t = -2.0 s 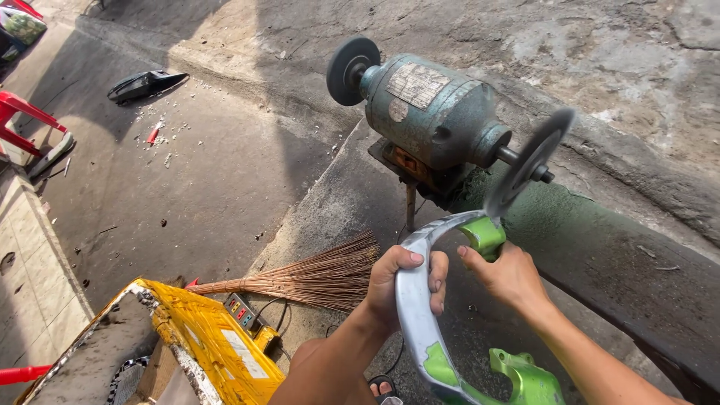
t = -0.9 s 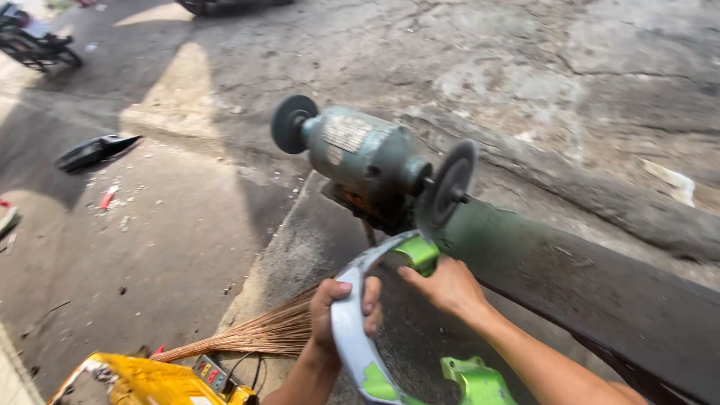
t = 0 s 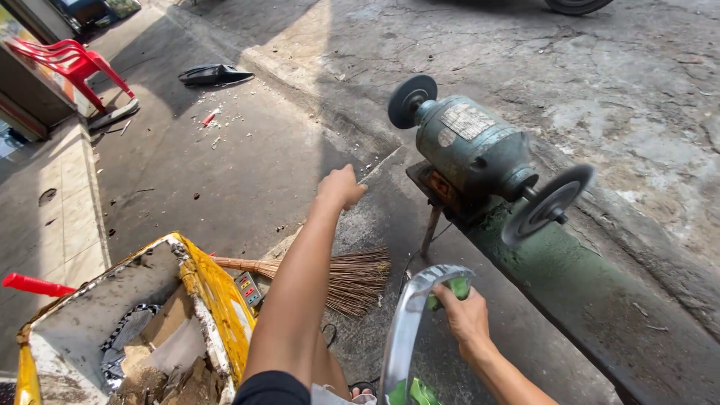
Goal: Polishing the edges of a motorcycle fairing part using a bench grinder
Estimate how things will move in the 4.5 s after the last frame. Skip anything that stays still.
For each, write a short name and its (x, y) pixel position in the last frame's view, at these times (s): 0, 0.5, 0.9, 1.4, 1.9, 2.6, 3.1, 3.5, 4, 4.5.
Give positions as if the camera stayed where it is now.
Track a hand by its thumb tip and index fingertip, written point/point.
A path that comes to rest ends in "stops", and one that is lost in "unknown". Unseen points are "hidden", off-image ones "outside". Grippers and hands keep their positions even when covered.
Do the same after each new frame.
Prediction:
green and silver curved motorcycle part: (398, 354) (384, 360) (412, 352) (429, 341) (421, 338) (447, 317) (460, 311) (465, 310) (466, 305) (464, 302)
left hand: (359, 192)/(347, 185) (400, 270)/(432, 266) (437, 281)/(450, 273) (449, 260)/(457, 263) (445, 263)/(453, 256) (479, 233)/(479, 240) (501, 228)/(494, 230) (506, 229)/(497, 230) (510, 225)/(501, 226) (506, 221)/(497, 222)
right hand: (437, 289)/(442, 302) (455, 283)/(469, 287) (474, 273)/(482, 278) (476, 271)/(482, 272) (474, 267)/(481, 267) (475, 259)/(486, 268) (470, 263)/(483, 271) (473, 266)/(483, 274) (469, 263)/(475, 271) (467, 260)/(475, 268)

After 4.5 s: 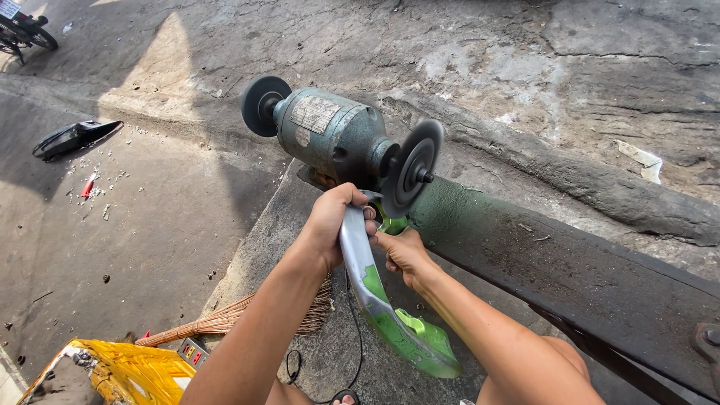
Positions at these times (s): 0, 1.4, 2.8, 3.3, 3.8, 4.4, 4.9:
green and silver curved motorcycle part: (369, 283) (317, 360) (405, 220) (605, 228) (459, 271) (452, 259) (489, 259)
left hand: (363, 197)/(361, 200) (326, 308)/(333, 290) (299, 262)/(303, 265) (358, 291)/(360, 257) (306, 274)/(322, 268) (283, 273)/(296, 281) (315, 273)/(339, 264)
right hand: (367, 239)/(381, 241) (369, 320)/(381, 301) (457, 291)/(428, 292) (583, 309)/(524, 293) (430, 371)/(393, 306) (471, 269)/(462, 282) (505, 270)/(473, 256)

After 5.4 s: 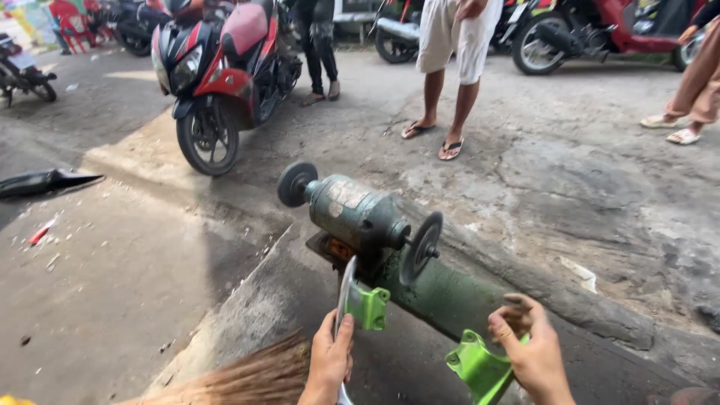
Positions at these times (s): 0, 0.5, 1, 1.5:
green and silver curved motorcycle part: (478, 371) (387, 372) (385, 368) (384, 365)
left hand: (348, 317)/(353, 313) (380, 363)/(373, 333) (379, 371)/(378, 334) (384, 368)/(379, 338)
right hand: (495, 319)/(504, 299) (409, 387)/(414, 338) (400, 372)/(392, 344) (404, 355)/(400, 335)

